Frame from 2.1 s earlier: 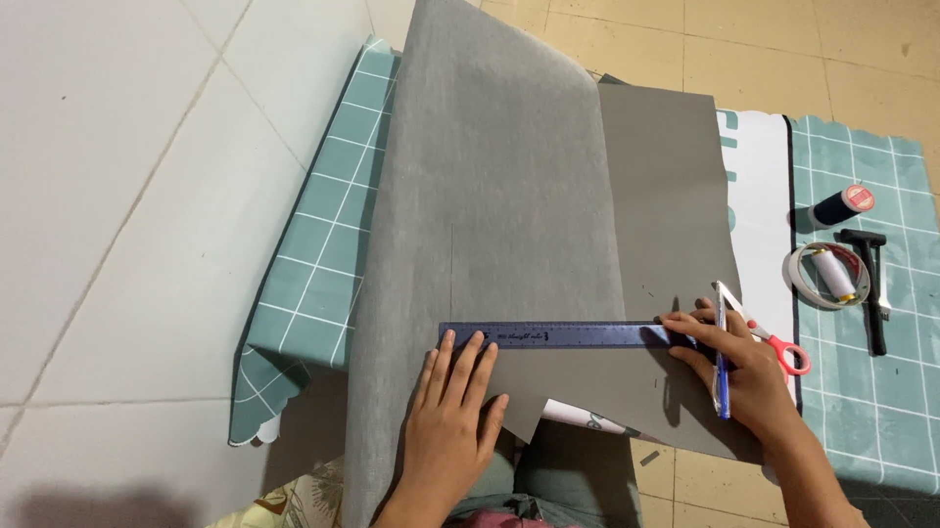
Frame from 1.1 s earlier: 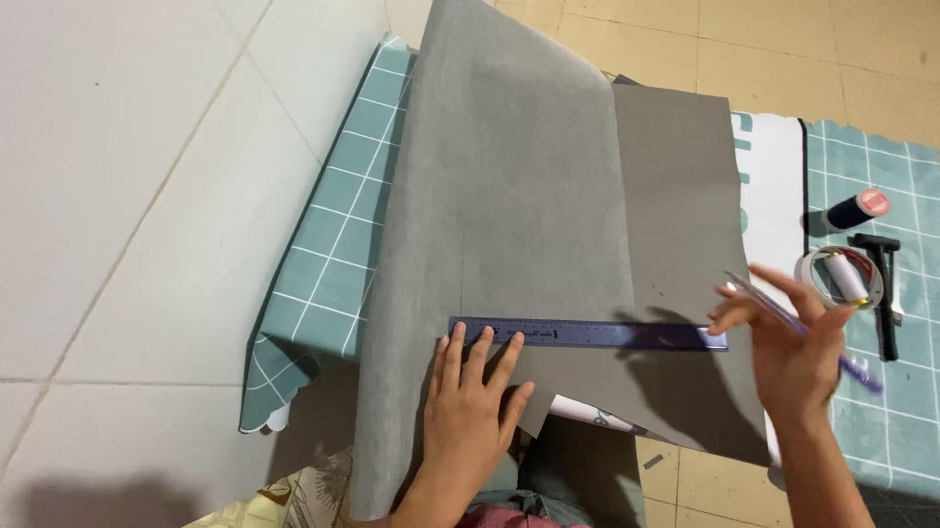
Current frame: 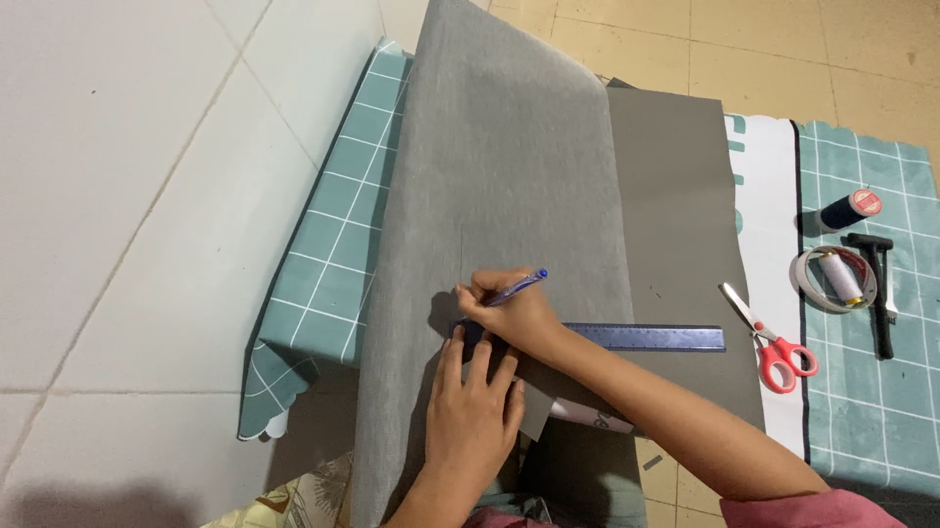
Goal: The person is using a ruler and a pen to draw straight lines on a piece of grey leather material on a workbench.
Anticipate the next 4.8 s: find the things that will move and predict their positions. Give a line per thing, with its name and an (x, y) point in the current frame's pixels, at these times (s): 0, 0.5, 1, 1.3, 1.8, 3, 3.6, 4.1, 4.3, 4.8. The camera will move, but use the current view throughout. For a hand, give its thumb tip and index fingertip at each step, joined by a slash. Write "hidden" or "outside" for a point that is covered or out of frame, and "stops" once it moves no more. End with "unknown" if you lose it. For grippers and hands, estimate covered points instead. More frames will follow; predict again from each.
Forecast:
blue plastic ruler: (586, 336) (588, 336) (590, 336) (586, 337) (615, 335) (547, 335) (586, 339) (585, 338) (585, 338) (665, 343)
blue ballpoint pen: (510, 292) (508, 295) (519, 293) (508, 293) (561, 299) (578, 296) (669, 299) (699, 301) (691, 297) (505, 294)
right hand: (457, 290)/(493, 309) (464, 295)/(495, 310) (471, 291)/(505, 309) (460, 293)/(494, 309) (508, 292)/(544, 311) (528, 292)/(566, 308) (611, 294)/(649, 312) (647, 299)/(668, 320) (640, 298)/(661, 317) (508, 298)/(534, 313)

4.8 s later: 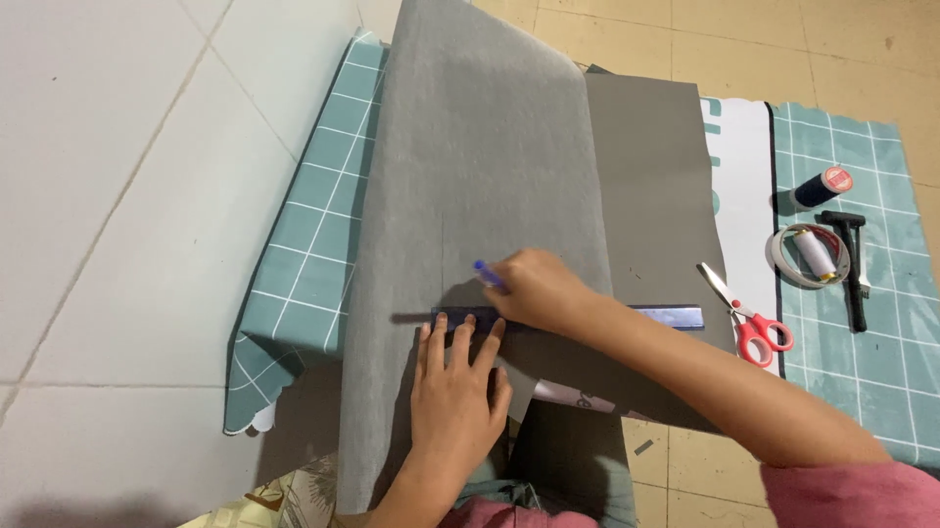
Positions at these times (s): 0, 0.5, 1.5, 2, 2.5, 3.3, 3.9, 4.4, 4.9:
blue plastic ruler: (646, 317) (582, 315) (566, 315) (570, 318) (574, 351) (633, 272) (565, 216) stops
blue ballpoint pen: (491, 277) (483, 259) (603, 272) (688, 279) (685, 397) (804, 348) (649, 240) stops
red-handled scissors: (740, 311) (740, 311) (740, 311) (740, 311) (740, 311) (740, 311) (782, 319) (745, 322) (745, 322)
left hand: (501, 368)/(500, 319) (499, 368)/(498, 325) (500, 368)/(501, 320) (501, 368)/(502, 320) (497, 402)/(506, 357) (434, 332)/(436, 282) (489, 274)/(480, 224) (411, 254)/(444, 233) (415, 255)/(449, 235)
right hand: (494, 281)/(519, 295) (442, 265)/(477, 280) (556, 274)/(585, 289) (637, 277)/(658, 295) (662, 375)/(641, 330) (761, 318)/(749, 313) (630, 234)/(610, 223) (646, 226)/(612, 220) (639, 227)/(613, 218)

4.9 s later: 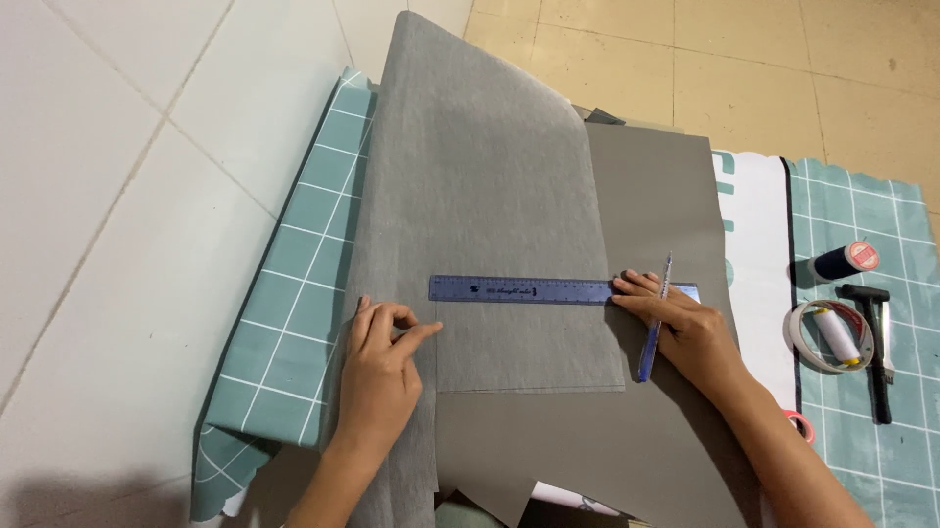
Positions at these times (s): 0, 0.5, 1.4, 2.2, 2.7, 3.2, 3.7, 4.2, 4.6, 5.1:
blue plastic ruler: (562, 290) (563, 295) (557, 298) (406, 314) (416, 315) stops
blue ballpoint pen: (656, 320) (655, 322) (651, 337) (469, 327) (508, 263) (513, 263) (514, 266) (483, 248) (480, 255) (477, 257)
left hand: (399, 343)/(437, 322) (417, 343)/(443, 318) (386, 317)/(350, 261) (412, 325)/(402, 274) (431, 321)/(413, 272) stops
right hand: (645, 310)/(616, 301) (642, 311)/(617, 307) (647, 357)/(626, 333) (438, 320)/(439, 310) (481, 230)/(460, 245) (490, 229)/(465, 245) (471, 234)/(458, 256) (451, 232)/(457, 258) (448, 241)/(454, 266) (443, 245)/(447, 265)

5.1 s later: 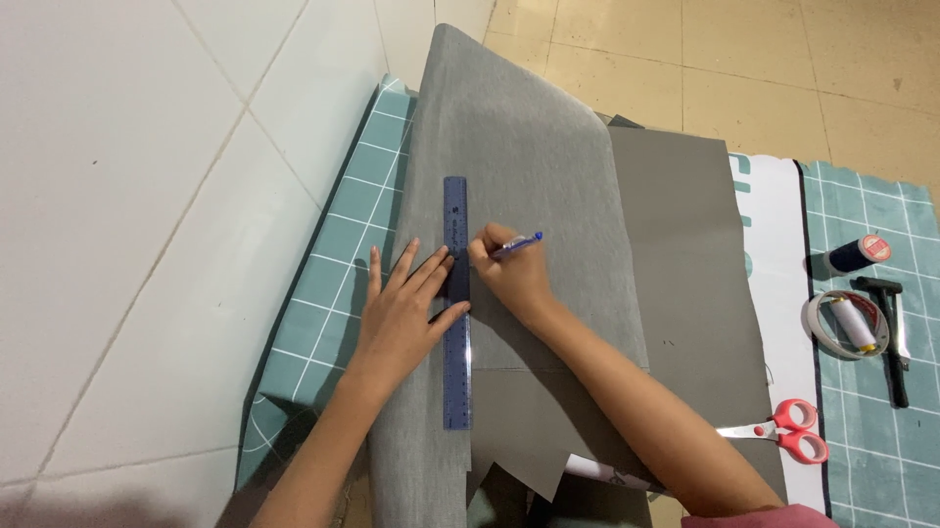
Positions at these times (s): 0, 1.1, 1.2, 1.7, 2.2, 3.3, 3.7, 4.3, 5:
blue plastic ruler: (457, 298) (460, 298) (459, 302) (496, 346) (545, 343) (623, 287) (603, 274) stops
blue ballpoint pen: (510, 248) (542, 237) (551, 240) (517, 423) (578, 419) (692, 288) (673, 282) (679, 276) (681, 277)
left hand: (471, 304)/(451, 264) (476, 304)/(453, 263) (478, 305)/(453, 267) (471, 330)/(491, 310) (432, 304)/(383, 258) (468, 280)/(446, 230) (542, 330)/(528, 284) (539, 329)/(525, 278) (515, 304)/(516, 267)
right hand: (477, 236)/(481, 254) (495, 218)/(499, 241) (504, 208)/(504, 226) (473, 431)/(496, 360) (569, 408)/(567, 363) (670, 302)/(656, 273) (635, 291)/(634, 259) (645, 283)/(640, 258) (645, 282)/(643, 257)

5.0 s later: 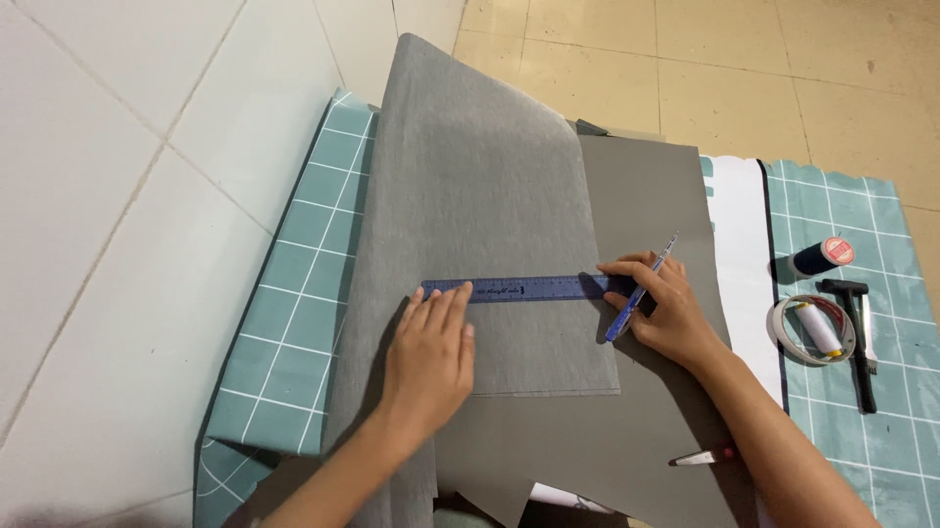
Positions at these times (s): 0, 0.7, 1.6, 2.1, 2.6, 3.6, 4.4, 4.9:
blue ballpoint pen: (640, 290) (642, 289) (642, 291) (643, 289) (539, 235) (479, 242) (556, 239) (645, 234)
left hand: (467, 330)/(469, 290) (447, 340)/(455, 302) (443, 342)/(453, 303) (491, 344)/(477, 299) (489, 346)/(475, 301) (487, 341)/(468, 317) (480, 342)/(472, 297) (479, 344)/(473, 299)
right hand: (605, 295)/(601, 270) (606, 295)/(601, 269) (606, 296)/(601, 269) (607, 293)/(608, 264) (478, 218)/(486, 239) (440, 242)/(457, 265) (521, 246)/(532, 262) (604, 243)/(616, 263)

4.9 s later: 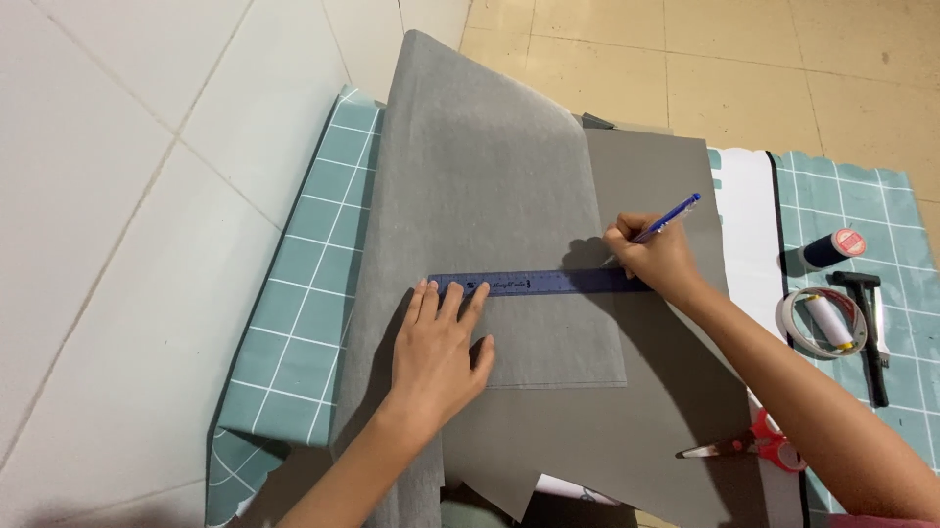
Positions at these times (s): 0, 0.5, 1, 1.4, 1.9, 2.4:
blue plastic ruler: (561, 282) (560, 282) (552, 285) (561, 280) (552, 281) (534, 285)
blue ballpoint pen: (655, 227) (650, 227) (550, 234) (495, 230) (484, 238) (543, 233)
left hand: (489, 337)/(482, 293) (485, 340)/(481, 294) (484, 339)/(481, 292) (486, 340)/(477, 305) (486, 339)/(474, 310) (484, 340)/(476, 294)
right hand: (614, 237)/(626, 257) (612, 237)/(624, 259) (544, 245)/(568, 259) (442, 232)/(466, 253) (444, 240)/(464, 262) (509, 246)/(521, 258)

